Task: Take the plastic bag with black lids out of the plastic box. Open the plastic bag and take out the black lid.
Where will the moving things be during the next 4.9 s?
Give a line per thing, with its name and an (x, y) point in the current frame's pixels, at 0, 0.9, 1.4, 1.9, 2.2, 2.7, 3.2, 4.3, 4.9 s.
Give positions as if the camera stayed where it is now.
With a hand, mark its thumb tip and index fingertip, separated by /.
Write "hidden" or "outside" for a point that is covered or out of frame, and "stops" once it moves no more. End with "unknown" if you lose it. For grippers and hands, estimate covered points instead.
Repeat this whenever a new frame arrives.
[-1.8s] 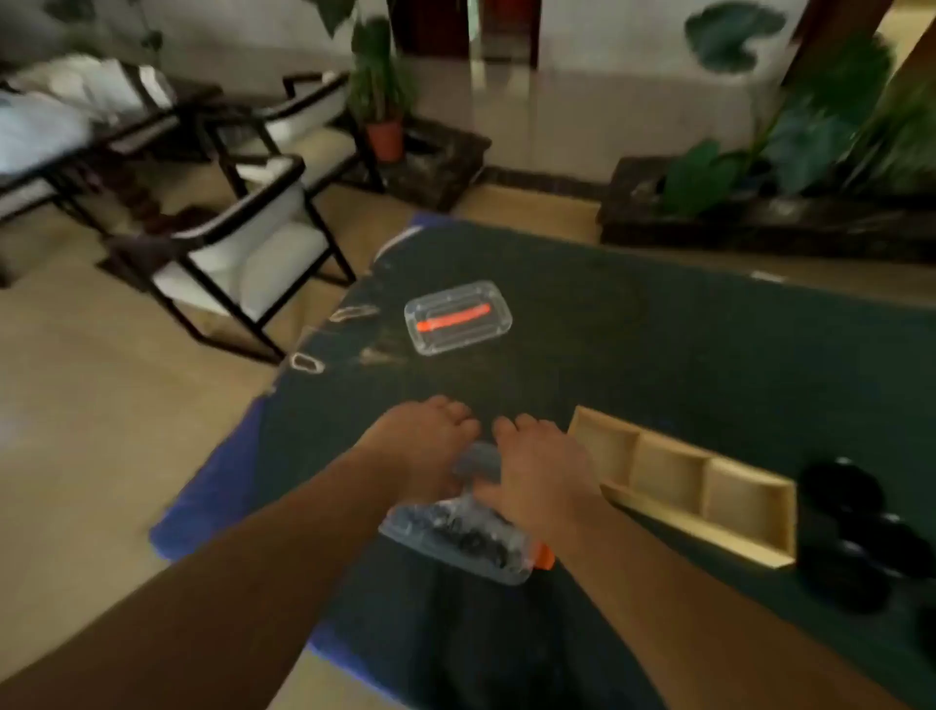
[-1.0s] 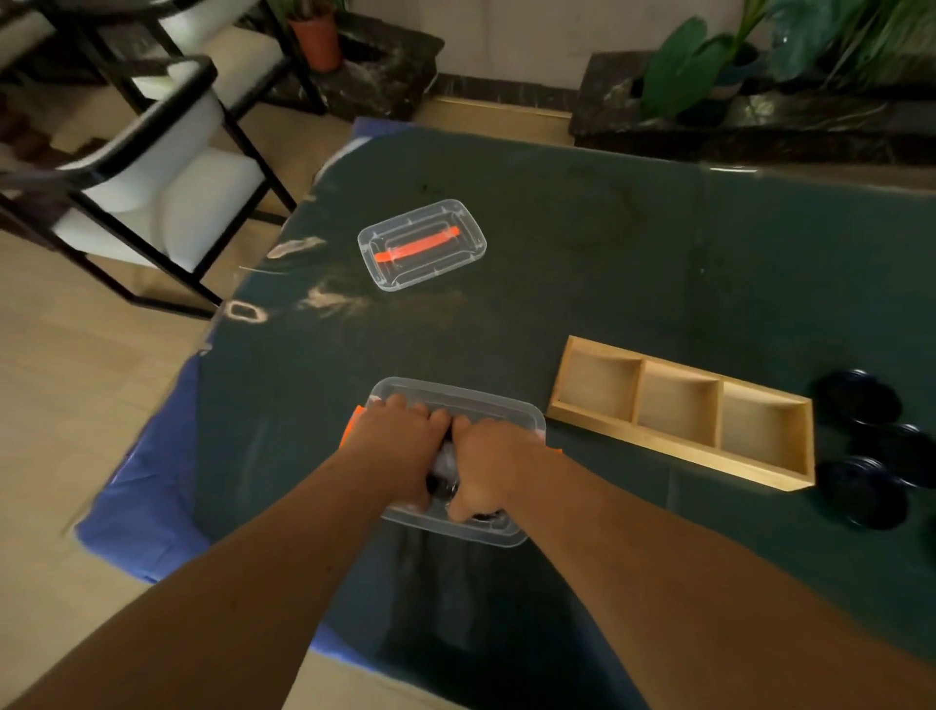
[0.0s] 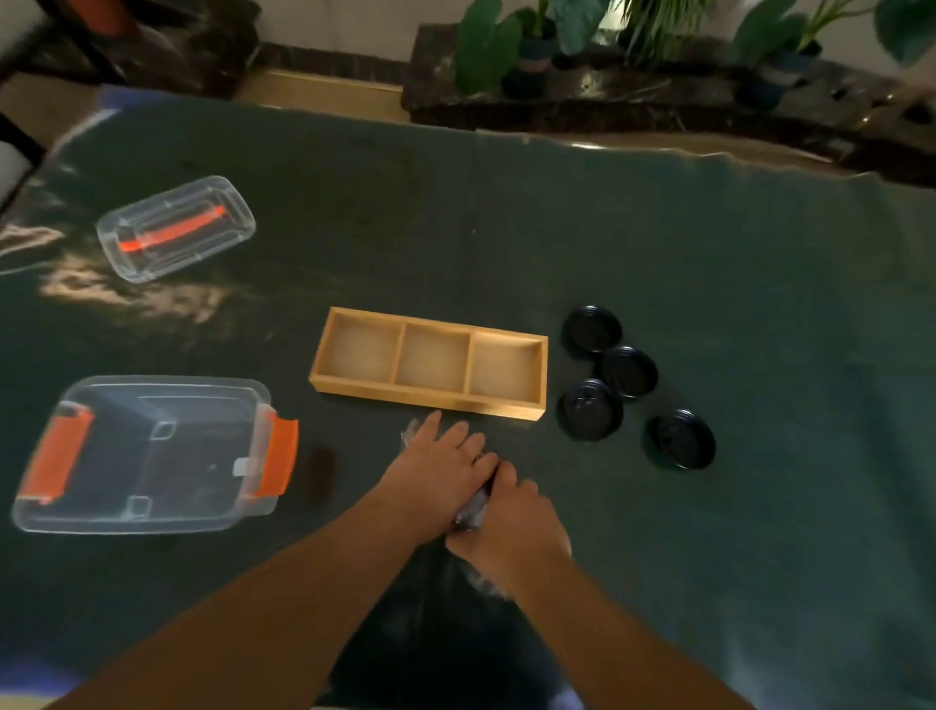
clear plastic bag: (469, 509) (441, 533) (447, 518) (479, 509) (491, 507) (520, 502) (507, 534) (516, 506) (468, 476)
stack of black lids: (471, 509) (441, 511) (441, 511) (441, 511) (441, 511) (463, 505) (472, 501) (463, 479) (603, 405)
left hand: (456, 507)/(489, 447) (457, 496)/(443, 492) (425, 463)/(411, 455) (451, 487)/(441, 496) (445, 469)/(428, 483) (469, 454)/(451, 470) (403, 432)/(420, 476) (392, 438)/(403, 453) (356, 475)/(344, 449)
right hand: (446, 537)/(496, 471) (442, 497)/(453, 478) (450, 478)/(461, 499) (508, 472)/(524, 496) (512, 485)/(512, 476) (473, 492)/(450, 414) (468, 547)/(449, 453) (479, 480)/(452, 482) (604, 399)/(616, 378)

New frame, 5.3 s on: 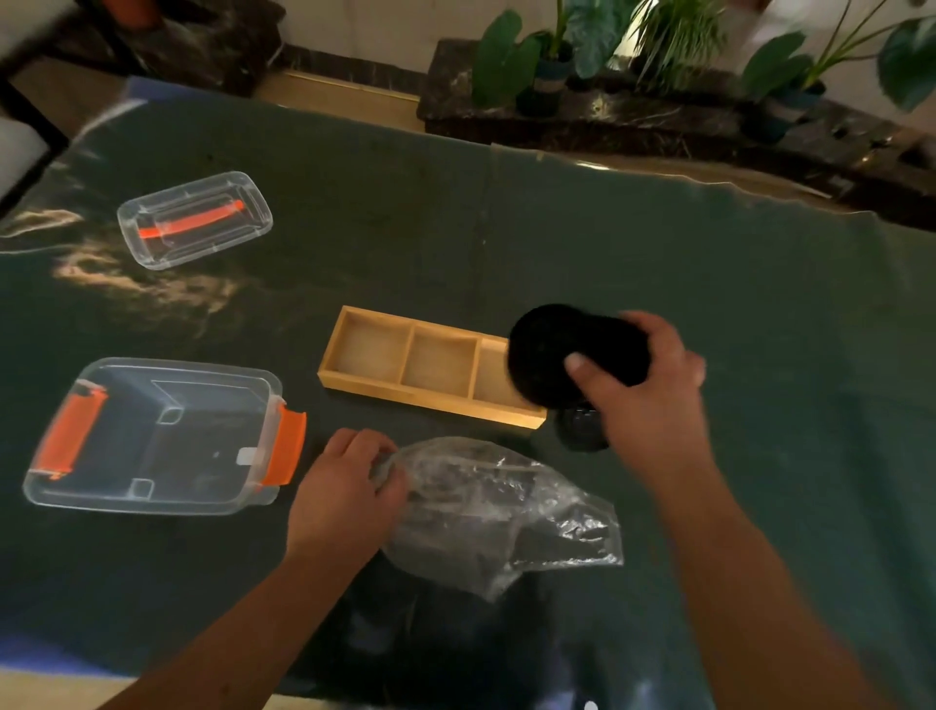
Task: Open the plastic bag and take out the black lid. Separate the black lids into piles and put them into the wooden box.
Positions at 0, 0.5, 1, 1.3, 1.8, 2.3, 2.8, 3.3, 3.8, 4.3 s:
clear plastic bag: (486, 512) (476, 541) stops
stack of black lids: (576, 357) (429, 408) (454, 445) (394, 445) (240, 350) (253, 333) (361, 347) (347, 351) (414, 374) (509, 369)
short stack of black lids: hidden hidden hidden hidden (391, 340) (365, 343) stops
short stack of black lids: hidden hidden hidden hidden hidden hidden (412, 366) (429, 344) (439, 359) (439, 359)
left hand: (395, 469)/(392, 453) (434, 394)/(385, 380) (417, 396)/(416, 376) (402, 461)/(370, 401) (254, 358)/(253, 323) (273, 340)/(261, 306) (386, 372)/(369, 304) (372, 354)/(374, 337) (413, 358)/(431, 361) (483, 372)/(474, 408)
right hand: (573, 362)/(620, 316) (416, 417)/(491, 347) (484, 418)/(490, 394) (420, 436)/(428, 397) (355, 322)/(394, 313) (342, 352)/(360, 289) (375, 339)/(383, 337) (409, 372)/(430, 305) (389, 413)/(430, 317) (486, 402)/(519, 331)

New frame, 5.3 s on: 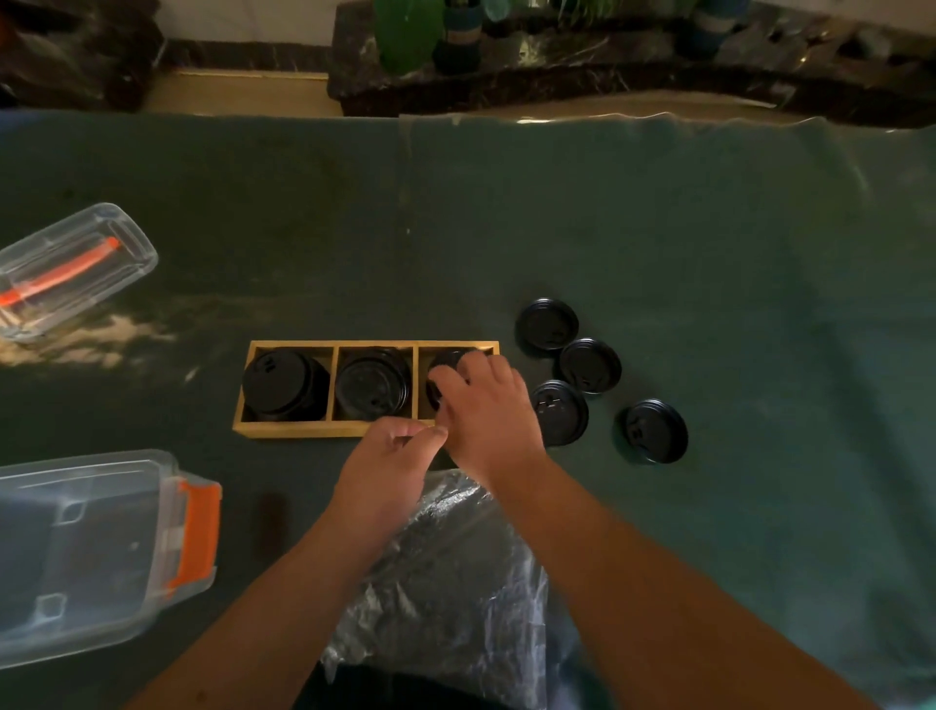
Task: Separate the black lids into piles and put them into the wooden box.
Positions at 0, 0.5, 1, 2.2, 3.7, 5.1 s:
black cup lid: (557, 413) (554, 420) (536, 438) (504, 431) (474, 439) (460, 371)
black cup lid: (652, 430) (652, 430) (652, 430) (496, 428) (475, 434) (459, 371)
black cup lid: (588, 366) (588, 366) (588, 366) (569, 368) (487, 421) (460, 367)
black cup lid: (547, 325) (547, 325) (547, 325) (547, 325) (496, 404) (460, 364)
left hand: (436, 418)/(430, 426) (534, 410)/(505, 413) (551, 427)/(530, 432) (507, 425)/(498, 415) (452, 414)/(484, 431) (471, 422)/(455, 371)
right hand: (450, 411)/(445, 384) (567, 461)/(571, 454) (576, 441)/(576, 432) (580, 404)/(580, 400) (479, 473)/(486, 455) (470, 369)/(479, 349)

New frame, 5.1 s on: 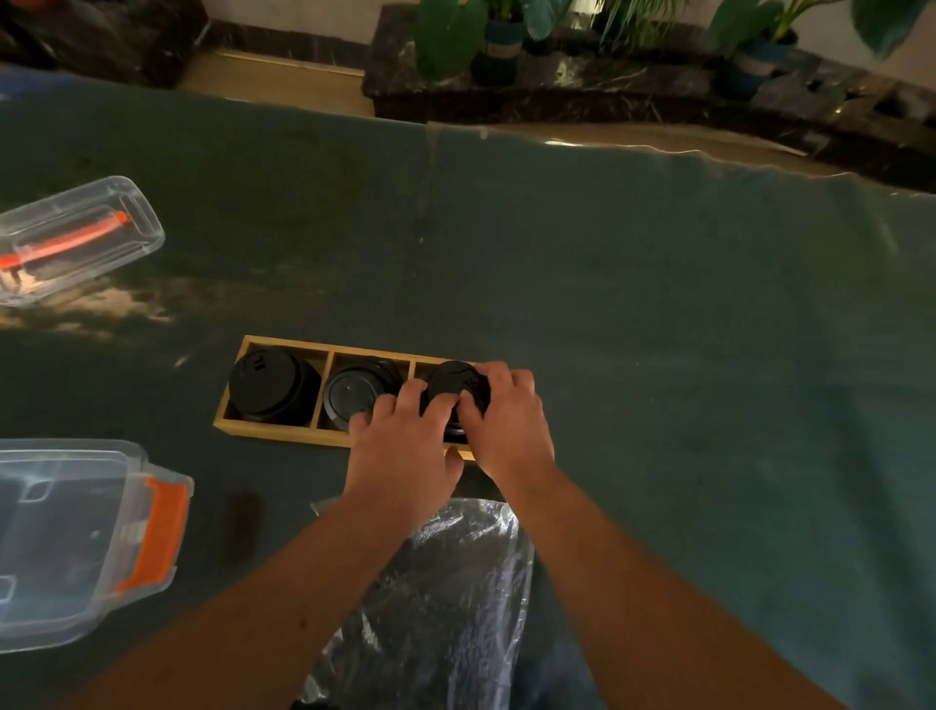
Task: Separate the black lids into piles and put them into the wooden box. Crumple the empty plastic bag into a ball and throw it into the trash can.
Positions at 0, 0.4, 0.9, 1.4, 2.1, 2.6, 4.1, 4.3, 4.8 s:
clear plastic bag: (429, 608) (429, 608) (429, 608) (412, 622) (294, 275) hidden hidden hidden hidden
black cup lid: (456, 385) (453, 387) (449, 388) (446, 402) hidden hidden hidden hidden hidden
left hand: (459, 449)/(449, 394) (456, 442)/(443, 398) (445, 445)/(439, 391) outside (275, 401)/(135, 296) unknown
right hand: (465, 392)/(478, 372) (460, 392)/(474, 382) (466, 392)/(479, 376) (411, 595)/(444, 503) (353, 406)/(355, 434) unknown

